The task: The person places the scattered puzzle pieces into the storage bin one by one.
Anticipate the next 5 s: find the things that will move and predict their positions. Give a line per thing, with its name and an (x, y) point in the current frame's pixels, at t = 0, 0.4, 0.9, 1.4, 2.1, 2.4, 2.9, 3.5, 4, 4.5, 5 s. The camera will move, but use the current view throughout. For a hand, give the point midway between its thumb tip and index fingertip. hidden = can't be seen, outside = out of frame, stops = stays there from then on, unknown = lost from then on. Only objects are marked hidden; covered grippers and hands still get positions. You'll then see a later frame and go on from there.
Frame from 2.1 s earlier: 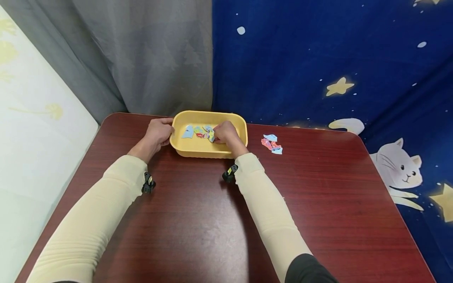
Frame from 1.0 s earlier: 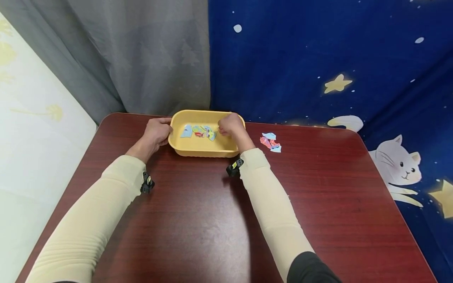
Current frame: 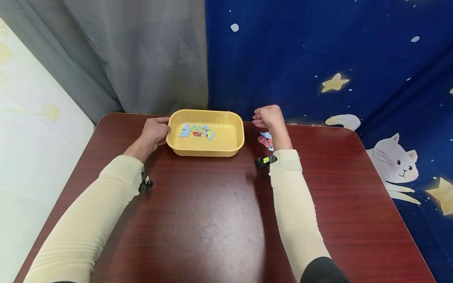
red-orange puzzle piece: (270, 142) (270, 142) (270, 142) (272, 143) (271, 143) (270, 142) (272, 139) (266, 128) (252, 121) (240, 117) (226, 120)
right hand: (252, 111) (260, 119) (270, 131) (272, 141) (271, 146) (269, 145) (269, 141) (266, 125) (253, 118) (241, 114) (225, 116)

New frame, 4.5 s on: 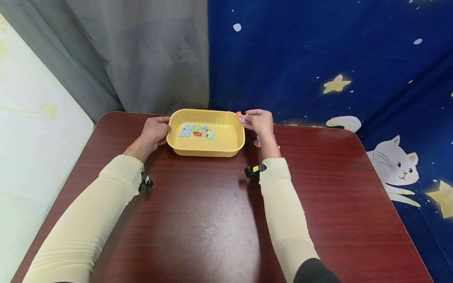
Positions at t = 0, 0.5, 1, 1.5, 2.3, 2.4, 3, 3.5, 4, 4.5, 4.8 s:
red-orange puzzle piece: (241, 117) (227, 120) (217, 123) (213, 125) stops
right hand: (242, 114) (226, 116) (216, 120) (214, 124) (214, 124) (215, 124) (216, 123) (222, 114) (248, 112) (268, 121) (271, 129)

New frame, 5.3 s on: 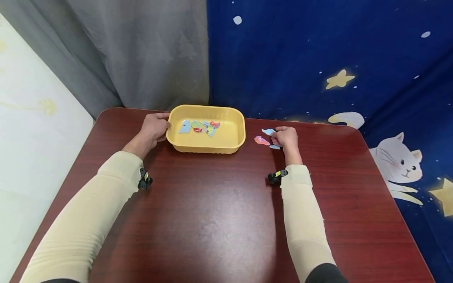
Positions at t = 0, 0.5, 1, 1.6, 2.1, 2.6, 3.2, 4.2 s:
larger light blue puzzle piece: (269, 131) (267, 132) (267, 132) (266, 123) (251, 116) (234, 119) (222, 122) (219, 129)
right hand: (269, 131) (268, 135) (268, 135) (268, 121) (253, 112) (235, 115) (224, 120) (223, 118)

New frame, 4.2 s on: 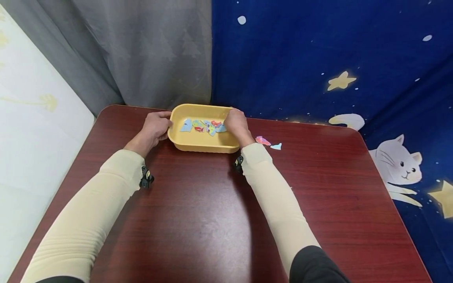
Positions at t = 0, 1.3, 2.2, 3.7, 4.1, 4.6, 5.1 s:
pink puzzle piece: (263, 141) (263, 141) (263, 141) (260, 141) (261, 140) (260, 136) (260, 127)
right hand: (225, 118) (247, 110) (261, 134) (260, 144) (261, 143) (259, 140) (259, 127)

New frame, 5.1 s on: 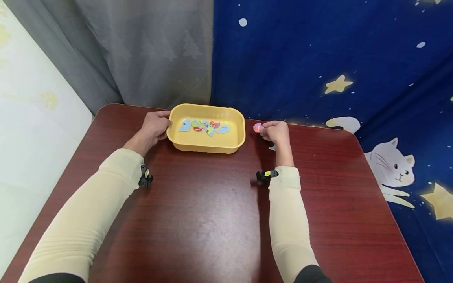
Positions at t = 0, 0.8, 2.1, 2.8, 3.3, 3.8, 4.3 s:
pink puzzle piece: (258, 128) (238, 118) (200, 132) (191, 135) (188, 137) stops
right hand: (258, 128) (238, 118) (202, 130) (194, 133) stops

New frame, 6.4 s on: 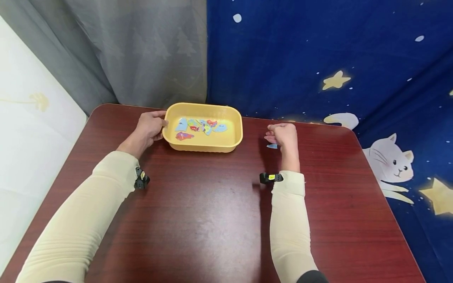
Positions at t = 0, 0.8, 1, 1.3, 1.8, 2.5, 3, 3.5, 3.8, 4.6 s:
small light blue triangular puzzle piece: (273, 146) (273, 146) (269, 146) (268, 146) (269, 145) (260, 126) (235, 117) (213, 124) (205, 126) (197, 132)
right hand: (265, 127) (268, 143) (269, 143) (269, 144) (269, 142) (259, 122) (234, 114) (211, 120) (204, 124) (195, 131)

